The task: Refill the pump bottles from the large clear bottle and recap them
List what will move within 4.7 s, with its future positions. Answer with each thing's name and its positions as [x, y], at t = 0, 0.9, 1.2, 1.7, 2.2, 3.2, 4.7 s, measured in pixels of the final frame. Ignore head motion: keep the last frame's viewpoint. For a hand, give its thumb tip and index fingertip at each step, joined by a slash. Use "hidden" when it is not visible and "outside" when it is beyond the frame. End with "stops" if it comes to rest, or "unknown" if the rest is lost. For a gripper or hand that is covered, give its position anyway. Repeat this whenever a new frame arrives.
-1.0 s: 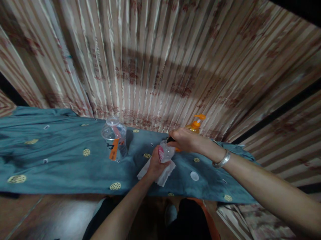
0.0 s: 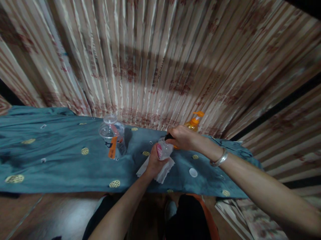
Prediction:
small clear bottle with pink label: [164, 150] [147, 146] [147, 147] [149, 149] [152, 150] [156, 150] [155, 151]
black pump cap: [169, 137] [148, 133] [147, 133] [151, 136] [156, 139] [159, 136] [156, 135]
white tissue: [160, 173] [155, 168] [158, 165] [163, 146] [163, 140] [162, 150] [164, 151]
left hand: [169, 158]/[161, 145] [154, 156]/[145, 146] [155, 157]/[145, 146] unknown
right hand: [166, 141]/[169, 139] [160, 159]/[158, 157] [162, 149]/[165, 152] [163, 139]/[154, 141] [159, 146]/[156, 139] [156, 144]/[156, 138] [160, 142]/[155, 146]

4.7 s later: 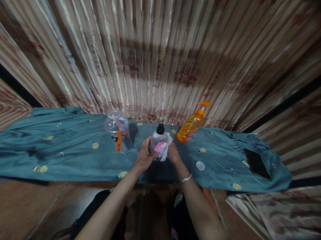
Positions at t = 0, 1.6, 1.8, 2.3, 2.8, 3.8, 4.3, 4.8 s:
small clear bottle with pink label: [160, 145] [149, 142] [151, 143] [161, 147] [154, 144] [156, 143] [185, 144] [198, 138]
black pump cap: [160, 129] [148, 128] [151, 130] [163, 136] [151, 129] [152, 129] [184, 134] [203, 126]
white tissue: [168, 143] [159, 159] [159, 158] [167, 137] [164, 153] [177, 161] [162, 155] [162, 155]
left hand: [157, 152]/[153, 137] [156, 149]/[145, 140] [157, 149]/[146, 140] [164, 154]/[155, 143] [159, 148]/[149, 140] [161, 147]/[147, 139] [183, 149]/[178, 138] [190, 141]/[187, 134]
right hand: [164, 135]/[160, 140] [151, 151]/[150, 157] [159, 154]/[154, 157] [168, 134]/[165, 145] [159, 144]/[157, 150] [150, 158]/[153, 143] [178, 153]/[178, 143] [190, 148]/[191, 143]

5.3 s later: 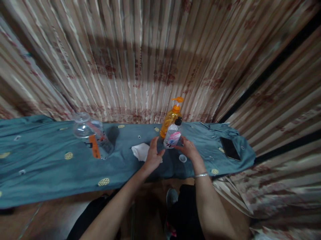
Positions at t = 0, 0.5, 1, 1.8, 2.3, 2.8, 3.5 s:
large clear bottle with orange label: [93, 137] [93, 137] [102, 142] [114, 149] [115, 150] [115, 151] [117, 153]
white bottle cap: [183, 158] [181, 159] [161, 156] [138, 146] [132, 147] [134, 149] [138, 153]
left hand: [164, 148]/[160, 137] [121, 156]/[105, 142] unknown
right hand: [175, 147]/[177, 140] [183, 161]/[179, 156] [163, 157]/[164, 158] [137, 151]/[140, 137] [138, 151]/[137, 140] [139, 152]/[138, 142] [139, 146]/[144, 153]

